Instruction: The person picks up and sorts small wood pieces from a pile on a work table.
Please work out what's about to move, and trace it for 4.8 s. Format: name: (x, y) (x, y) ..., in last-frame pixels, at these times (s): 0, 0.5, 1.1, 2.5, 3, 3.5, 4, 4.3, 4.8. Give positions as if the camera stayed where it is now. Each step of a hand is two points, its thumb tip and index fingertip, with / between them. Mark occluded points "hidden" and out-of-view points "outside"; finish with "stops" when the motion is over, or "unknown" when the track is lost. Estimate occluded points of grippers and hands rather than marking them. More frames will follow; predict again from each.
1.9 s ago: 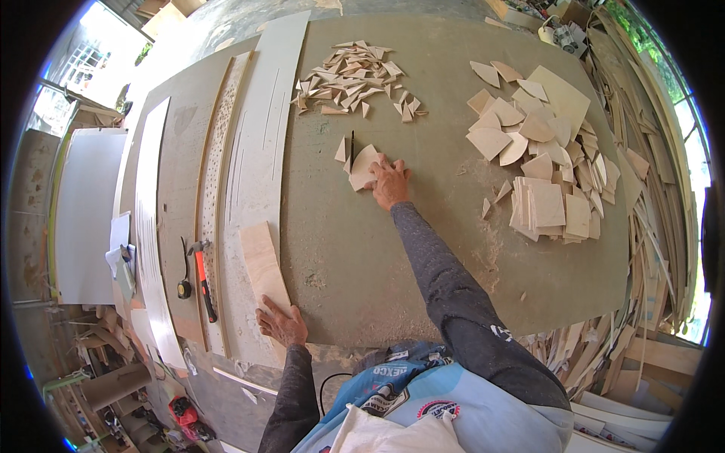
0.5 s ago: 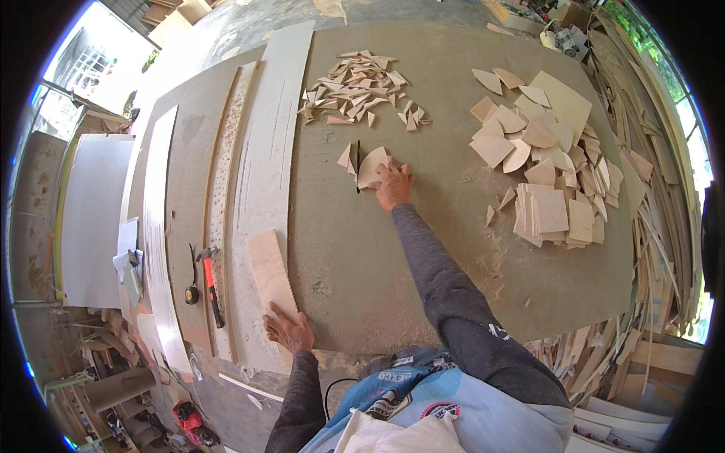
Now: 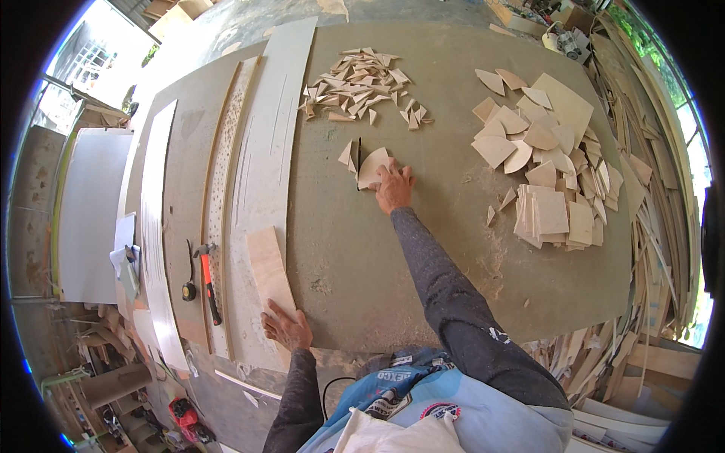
quarter-circle plywood piece: (374, 168) (376, 165) (374, 167) (375, 166) (378, 163) (403, 160) stops
long rectangular plywood board: (271, 280) (271, 280) (271, 280) (271, 280) (271, 280) (274, 281) (322, 266) (327, 244) (316, 181)
small triangular wood offcuts: (347, 155) (347, 155) (347, 155) (347, 155) (347, 155) (347, 155) (347, 155) (347, 155) (341, 125)
left hand: (298, 315)/(267, 302) (298, 315)/(267, 302) (298, 314)/(267, 303) (298, 315)/(266, 302) (297, 315)/(266, 302) (300, 312)/(268, 300) (338, 301)/(311, 279) (343, 279)/(316, 255) (330, 211)/(306, 187)
right hand: (371, 186)/(378, 174) (372, 182)/(379, 171) (371, 184)/(378, 172) (371, 184)/(379, 173) (370, 179)/(380, 169) (409, 176)/(417, 161) (414, 178)/(423, 158) (419, 188)/(429, 173) (435, 206)/(443, 195)

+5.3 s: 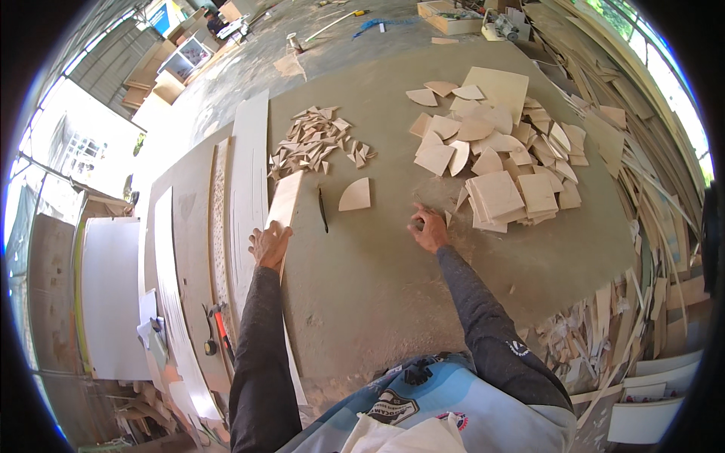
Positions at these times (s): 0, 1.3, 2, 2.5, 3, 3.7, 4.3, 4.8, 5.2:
quarter-circle plywood piece: (356, 196) (359, 204) (472, 130) (503, 132) stops
long rectangular plywood board: (281, 213) (266, 326) (284, 339) (285, 339) (285, 338) (287, 340) (285, 335) stops
square plywood piece: (498, 194) (498, 194) (498, 194) (498, 194) (497, 194) (360, 264) (358, 259) (347, 240) (343, 237)
left hand: (292, 233)/(276, 223) (285, 338)/(264, 336) (314, 358)/(285, 357) (313, 357)/(285, 357) (315, 356)/(286, 355) (318, 356)/(287, 355) (316, 348)/(286, 349) stops
right hand: (410, 229)/(415, 221) (372, 218)/(370, 193) (458, 150)/(473, 135) (545, 189)/(550, 178) (506, 213)/(486, 171) (381, 255)/(399, 248) (374, 272)/(373, 244) (367, 251)/(363, 227) (364, 247)/(360, 223)

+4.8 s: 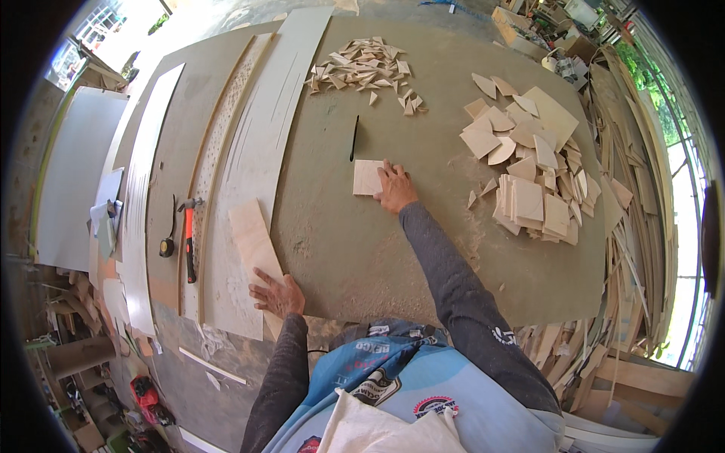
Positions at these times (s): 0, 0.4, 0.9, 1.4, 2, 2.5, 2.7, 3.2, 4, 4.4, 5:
right hand: (377, 197)/(382, 172) (375, 192)/(380, 167) (373, 191)/(378, 166) (372, 193)/(377, 168) (372, 190)/(377, 166) (370, 187)/(376, 163) (369, 185)/(376, 161) (368, 190)/(375, 168) (367, 187)/(375, 165) stops

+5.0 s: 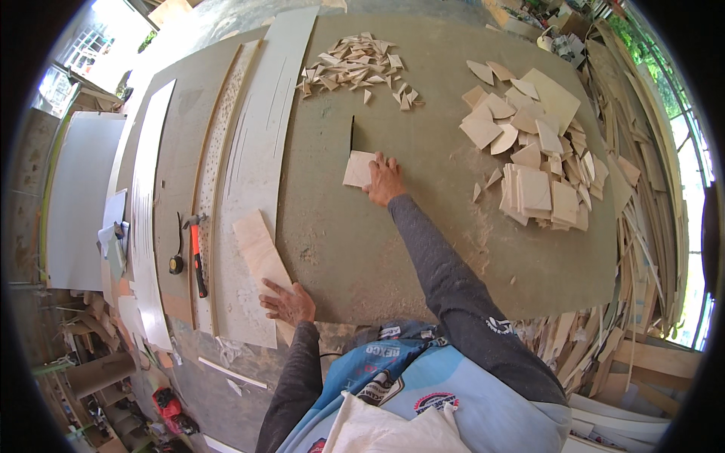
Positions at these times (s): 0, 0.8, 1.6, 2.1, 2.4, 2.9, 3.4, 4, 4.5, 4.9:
square plywood piece: (361, 170) (359, 166) (358, 164) (359, 160) (361, 152) (362, 145) (363, 167) (363, 160) stops
right hand: (365, 189)/(373, 164) (364, 186)/(373, 164) (363, 185)/(373, 162) (365, 180)/(374, 160) (364, 172)/(373, 153) (366, 163)/(375, 142) (367, 188)/(372, 163) (365, 181)/(372, 161) stops

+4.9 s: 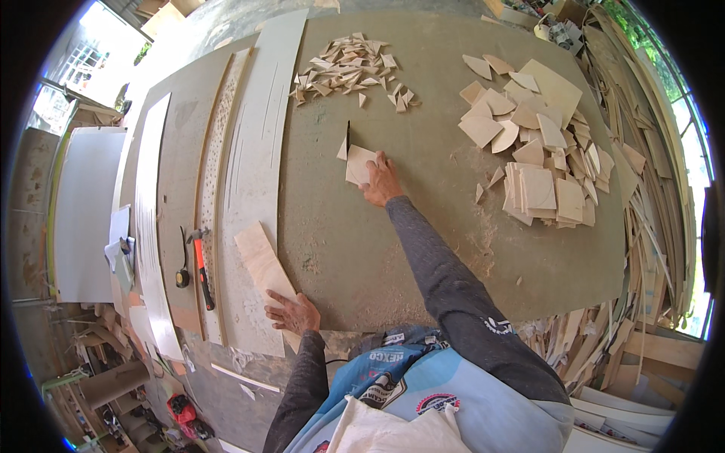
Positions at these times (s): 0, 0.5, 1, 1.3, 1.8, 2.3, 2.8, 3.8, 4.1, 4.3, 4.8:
right hand: (363, 187)/(370, 166) (363, 191)/(370, 171) (361, 186)/(370, 167) (362, 191)/(370, 172) (360, 186)/(369, 167) (360, 189)/(368, 170) (364, 185)/(369, 164) (367, 179)/(371, 168) (362, 170)/(372, 165) (362, 184)/(368, 170) (362, 186)/(367, 171)

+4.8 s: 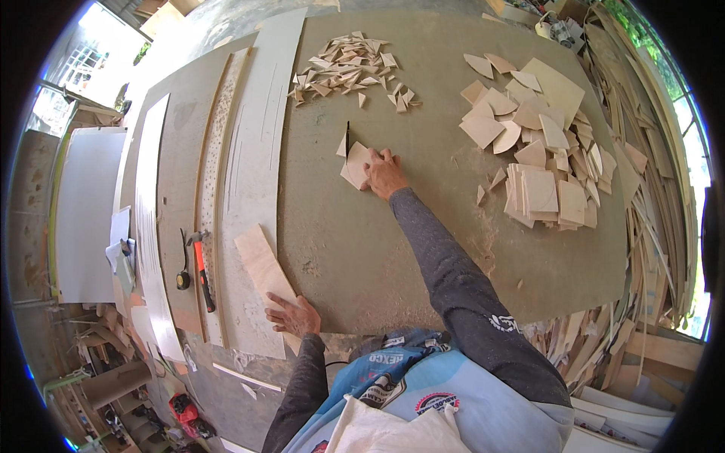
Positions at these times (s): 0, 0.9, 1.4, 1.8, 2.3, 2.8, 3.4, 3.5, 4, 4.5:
right hand: (362, 187)/(368, 172) (362, 182)/(368, 171) (363, 181)/(368, 169) (364, 176)/(368, 167) (363, 171)/(367, 161) (362, 167)/(366, 158) (367, 179)/(367, 169) stops

